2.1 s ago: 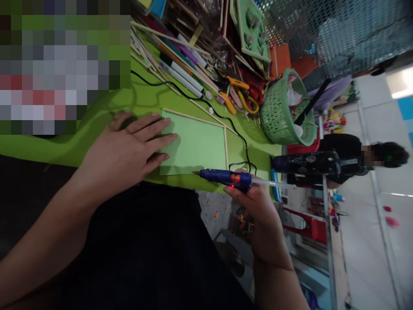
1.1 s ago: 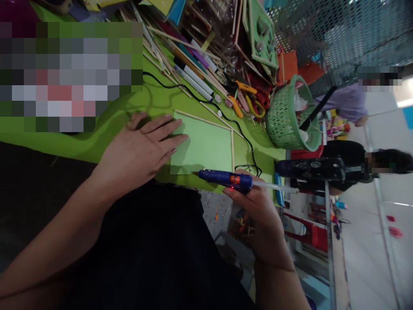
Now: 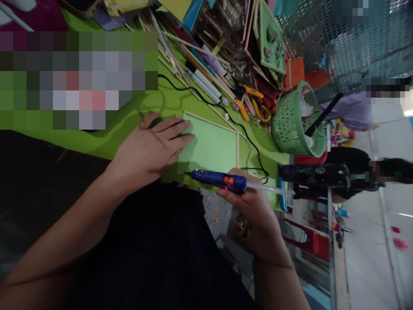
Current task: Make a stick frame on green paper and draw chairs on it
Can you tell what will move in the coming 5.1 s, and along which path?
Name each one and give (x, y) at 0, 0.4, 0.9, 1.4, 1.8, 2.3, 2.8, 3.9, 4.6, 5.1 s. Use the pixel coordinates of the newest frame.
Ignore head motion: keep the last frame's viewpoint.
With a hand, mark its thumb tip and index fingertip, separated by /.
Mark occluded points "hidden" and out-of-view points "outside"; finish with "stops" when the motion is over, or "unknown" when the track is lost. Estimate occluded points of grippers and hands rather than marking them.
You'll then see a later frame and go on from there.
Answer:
blue hot glue gun: (224, 181) (223, 180) (220, 180) (219, 180) (224, 181) (229, 182) (242, 182) (233, 183) (261, 174) (281, 154)
left hand: (180, 147)/(192, 138) (179, 146)/(194, 139) (179, 146)/(194, 139) (178, 147)/(192, 137) (179, 149)/(193, 138) (179, 149)/(193, 138) (180, 146)/(191, 137) (182, 146)/(191, 137) (183, 145)/(191, 137) (211, 124)/(209, 118)
right hand: (216, 187)/(229, 191) (214, 187)/(228, 191) (211, 187)/(224, 191) (209, 188)/(223, 191) (216, 189)/(229, 193) (223, 188)/(233, 192) (236, 188)/(240, 189) (232, 189)/(241, 192) (256, 179)/(252, 182) (282, 157)/(277, 159)

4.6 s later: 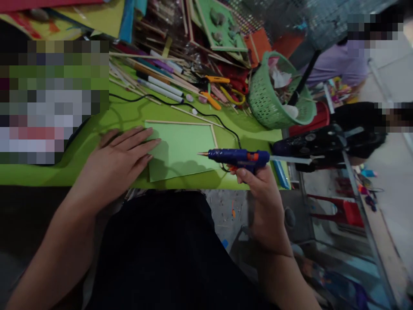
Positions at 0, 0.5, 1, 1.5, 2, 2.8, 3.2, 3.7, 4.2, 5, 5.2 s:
blue hot glue gun: (244, 159) (266, 133) (252, 135) (257, 136) stops
green paper with stick frame: (182, 150) (182, 151) (178, 158) (176, 164) (179, 173) (190, 156) stops
thin wooden stick: (197, 117) (197, 117) (197, 117) (197, 117) (191, 115) (199, 122) (190, 127) (190, 129) (190, 128) (192, 129) (194, 130)
left hand: (148, 155)/(159, 144) (173, 126)/(175, 121) (148, 143)/(159, 134) (178, 140)/(179, 131) (171, 127)/(169, 132) (154, 140)/(152, 136) (155, 133)/(158, 125) (155, 133)/(158, 126) (158, 131)/(163, 120) stops
right hand: (232, 167)/(233, 170) (263, 136)/(260, 140) (263, 140)/(262, 145) (264, 142)/(263, 140) (218, 123)/(211, 122) (224, 131)/(219, 133) (217, 133)/(213, 136) (215, 135)/(212, 138) (214, 134)/(211, 138) (221, 132)/(217, 133) (231, 131)/(225, 132)

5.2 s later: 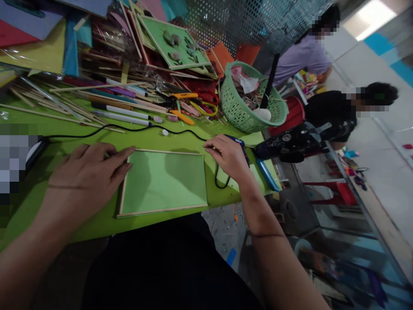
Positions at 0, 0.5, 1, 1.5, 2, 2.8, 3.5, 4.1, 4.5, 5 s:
left hand: (127, 163)/(130, 149) (126, 163)/(130, 148) (127, 163)/(130, 149) (127, 163)/(131, 150) (127, 163)/(131, 144) (152, 164)/(159, 154) (126, 152)/(132, 145) (133, 158)/(137, 151) (134, 161)/(143, 151) (128, 158)/(135, 149)
right hand: (207, 147)/(202, 149) (204, 157)/(196, 154) (203, 159)/(194, 154) (203, 160)/(192, 155) (200, 161)/(194, 153) (188, 165)/(180, 156) (192, 162)/(184, 150) (194, 162)/(185, 155) (193, 162)/(187, 156) (197, 162)/(188, 154)

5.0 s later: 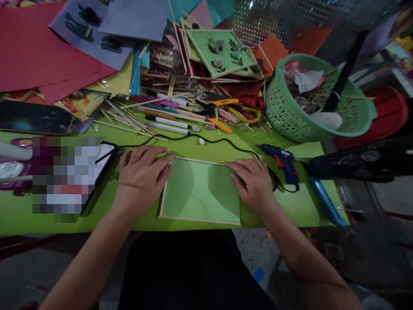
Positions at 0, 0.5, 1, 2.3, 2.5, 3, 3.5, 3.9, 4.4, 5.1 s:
thin wooden stick: (201, 161) (202, 160) (206, 160) (202, 162) (202, 161) (204, 162) (206, 162) (206, 161) (199, 162) (187, 165)
left hand: (169, 165)/(175, 156) (170, 166)/(176, 158) (173, 166)/(178, 155) (171, 167)/(179, 158) (172, 167)/(177, 158) (170, 167)/(165, 146) (166, 168)/(169, 151) (163, 170)/(168, 152) (165, 172)/(165, 161) (160, 180)/(166, 173)
right hand: (231, 173)/(223, 164) (229, 173)/(221, 165) (249, 165)/(240, 162) (231, 174)/(222, 164) (228, 175)/(222, 164) (241, 170)/(233, 163) (246, 172)/(241, 162) (249, 172)/(243, 162) (253, 171)/(245, 163) (238, 197)/(232, 196)

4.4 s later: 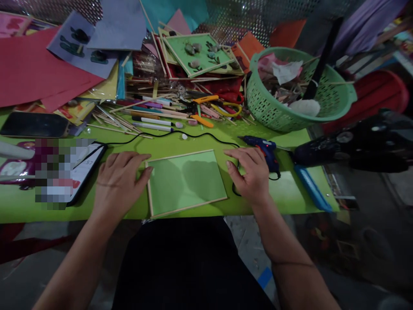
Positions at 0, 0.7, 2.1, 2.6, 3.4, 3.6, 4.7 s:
thin wooden stick: (181, 156) (170, 159) (211, 187) stops
thin wooden stick: hidden hidden (167, 116) (184, 121) (152, 116) (156, 122) (213, 126)
left hand: (148, 166)/(149, 157) (144, 174)/(151, 168) (174, 163)/(178, 150) (180, 127)/(185, 119) (164, 115)/(165, 118) (170, 121)/(173, 127) (178, 141)/(180, 142)
right hand: (228, 160)/(221, 154) (219, 187)/(214, 186) (193, 123)/(197, 124) (203, 121)/(203, 120) (193, 125)/(185, 124) (195, 131)/(190, 131) (223, 121)/(238, 94)

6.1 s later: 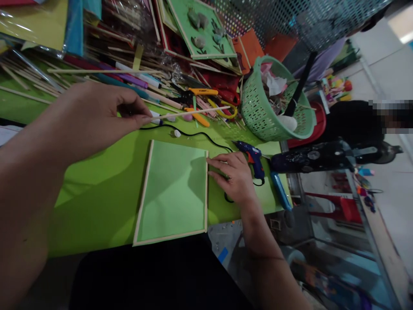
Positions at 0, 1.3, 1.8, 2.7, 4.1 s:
thin wooden stick: (190, 113) (191, 143) (188, 147) stops
left hand: (146, 117)/(142, 116) (154, 127)/(152, 130) (155, 134)/(155, 137) (153, 135)/(152, 138) (155, 139)/(153, 140)
right hand: (208, 171)/(204, 160) (205, 151)/(202, 152) (202, 150)/(199, 152) (201, 150)/(197, 151) (207, 149)/(205, 151)

